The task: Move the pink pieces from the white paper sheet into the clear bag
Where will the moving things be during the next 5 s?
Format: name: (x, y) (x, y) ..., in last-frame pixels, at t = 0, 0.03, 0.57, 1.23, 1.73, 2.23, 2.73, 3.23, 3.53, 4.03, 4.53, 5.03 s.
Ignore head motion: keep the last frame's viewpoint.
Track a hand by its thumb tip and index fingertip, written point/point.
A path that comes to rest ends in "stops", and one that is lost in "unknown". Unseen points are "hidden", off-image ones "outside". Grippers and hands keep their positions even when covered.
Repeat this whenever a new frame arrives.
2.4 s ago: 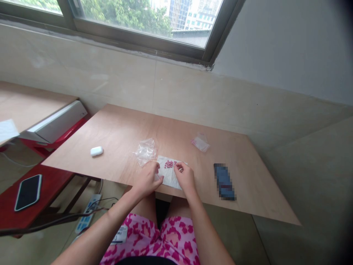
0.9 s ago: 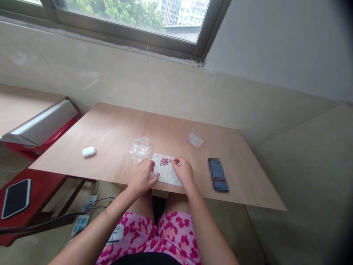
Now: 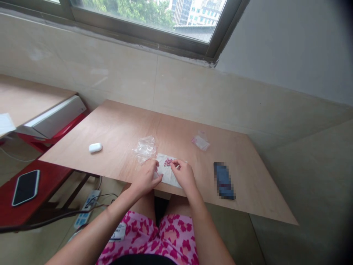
small clear zip bag: (158, 174) (158, 174) (158, 173) (158, 173) (155, 170) (148, 171) stops
left hand: (161, 174)/(159, 170) (160, 174)/(159, 170) (161, 174)/(159, 169) (161, 174)/(159, 169) (160, 167)/(160, 164) (148, 161)/(158, 161) (147, 164)/(155, 160) (148, 165)/(157, 162) stops
right hand: (172, 164)/(169, 165) (173, 164)/(171, 165) (172, 162)/(171, 164) (176, 161)/(174, 160) (170, 159)/(169, 161) (167, 168)/(166, 171) (155, 182)/(151, 186) (151, 183)/(151, 187) (150, 183)/(149, 186) (149, 181)/(149, 186) (151, 179)/(150, 186) (144, 185)/(147, 187)

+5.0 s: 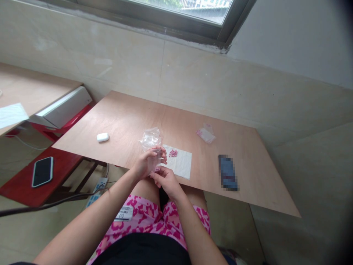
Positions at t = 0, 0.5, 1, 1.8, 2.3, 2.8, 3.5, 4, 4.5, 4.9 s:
small clear zip bag: (154, 163) (162, 165) (163, 163) (173, 173) (174, 177) (174, 176) (173, 177) (174, 174) stops
left hand: (157, 155)/(163, 151) (166, 168)/(170, 161) (168, 165)/(168, 160) (174, 166)/(171, 166) (178, 172)/(174, 171) (180, 174)/(177, 174) (179, 174)/(174, 175) (176, 170)/(170, 171) (173, 166)/(169, 168) (175, 167)/(172, 168)
right hand: (151, 173)/(153, 175) (178, 158)/(176, 158) (175, 154)/(175, 155) (180, 169)/(180, 168) (181, 173)/(182, 169) (179, 175)/(179, 173) (178, 175)/(179, 175) (181, 174)/(181, 174) (183, 173)/(184, 173) (180, 173)/(180, 169)

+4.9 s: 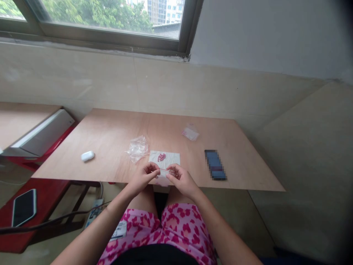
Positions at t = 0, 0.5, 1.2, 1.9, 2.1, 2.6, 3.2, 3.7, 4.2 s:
small clear zip bag: (162, 177) (163, 183) (162, 184) (190, 130) (189, 133) stops
small clear zip bag: hidden hidden hidden hidden hidden (138, 151) (146, 146) (159, 178) (160, 178)
left hand: (161, 170)/(159, 172) (164, 175)/(162, 178) (161, 174)/(158, 177) (155, 164)/(154, 168) (152, 164)/(151, 167) (142, 143)/(141, 137) (154, 145)/(152, 135) (163, 183)/(165, 169) (164, 183)/(165, 172)
right hand: (167, 175)/(167, 171) (164, 177)/(166, 181) (166, 178)/(175, 185) (192, 128)/(196, 125) (194, 142)/(198, 136) (184, 166)/(182, 167) (180, 167)/(178, 168) (163, 179)/(161, 178) (162, 181)/(160, 181)

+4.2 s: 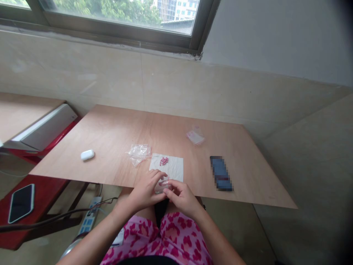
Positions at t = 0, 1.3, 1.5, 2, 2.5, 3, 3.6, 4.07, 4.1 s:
small clear zip bag: (162, 185) (158, 173) (157, 172) (157, 172) (157, 173) (156, 173) (155, 171) (154, 168) (154, 168)
left hand: (166, 192)/(168, 179) (161, 179)/(157, 169) (161, 178)/(157, 168) (161, 177)/(157, 168) (161, 177)/(157, 168) (161, 178)/(157, 168) (159, 175)/(156, 166) (157, 173)/(154, 164) (157, 173)/(154, 164)
right hand: (164, 190)/(162, 189) (166, 161)/(164, 162) (166, 162)/(165, 162) (170, 161)/(168, 161) (169, 163)/(167, 163) (171, 163)/(169, 164) (166, 164)/(163, 165) (162, 164)/(160, 164) (162, 163)/(161, 164)

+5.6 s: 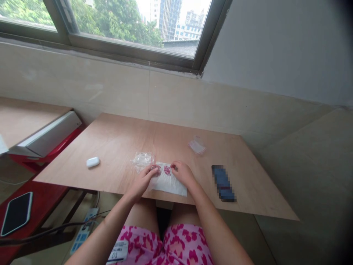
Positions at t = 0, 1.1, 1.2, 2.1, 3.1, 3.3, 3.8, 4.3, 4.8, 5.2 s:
left hand: (158, 169)/(160, 169) (150, 165)/(159, 167) (152, 165)/(159, 168) (163, 176)/(164, 171) (147, 160)/(157, 163) (147, 160)/(157, 164) (151, 165)/(158, 165) (150, 165)/(156, 164) (150, 165)/(156, 165) (158, 174)/(161, 170)
right hand: (173, 169)/(170, 169) (171, 170)/(169, 171) (170, 170)/(169, 172) (165, 166)/(164, 168) (170, 176)/(169, 175) (171, 176)/(169, 176) (171, 176)/(170, 179) (161, 189)/(159, 189) (157, 194)/(157, 196) (165, 180)/(165, 180)

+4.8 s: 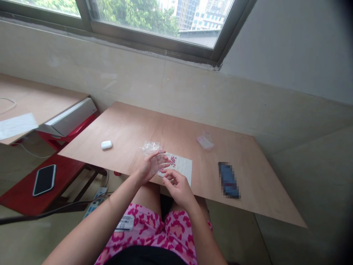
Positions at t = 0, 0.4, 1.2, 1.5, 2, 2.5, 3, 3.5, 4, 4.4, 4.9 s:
small clear zip bag: (158, 163) (161, 166) (160, 166) (161, 167) (162, 167) (163, 170) (162, 169) (161, 169) (164, 171) (166, 170) (177, 178)
left hand: (159, 152)/(165, 152) (166, 161)/(169, 158) (167, 161)/(169, 159) (168, 162)/(169, 159) (167, 159)/(168, 159) (171, 166)/(172, 165) (166, 161)/(169, 159) (168, 166)/(169, 162) (171, 165)/(173, 164) (168, 159)/(173, 163) (179, 171)/(177, 173)
right hand: (164, 178)/(164, 180) (173, 166)/(172, 167) (178, 165)/(177, 166) (174, 163)/(175, 166) (174, 164)/(175, 166) (168, 157)/(167, 159) (175, 165)/(175, 166) (175, 161)/(174, 163) (176, 158)/(174, 161) (186, 172)/(184, 175) (183, 176)/(181, 177)

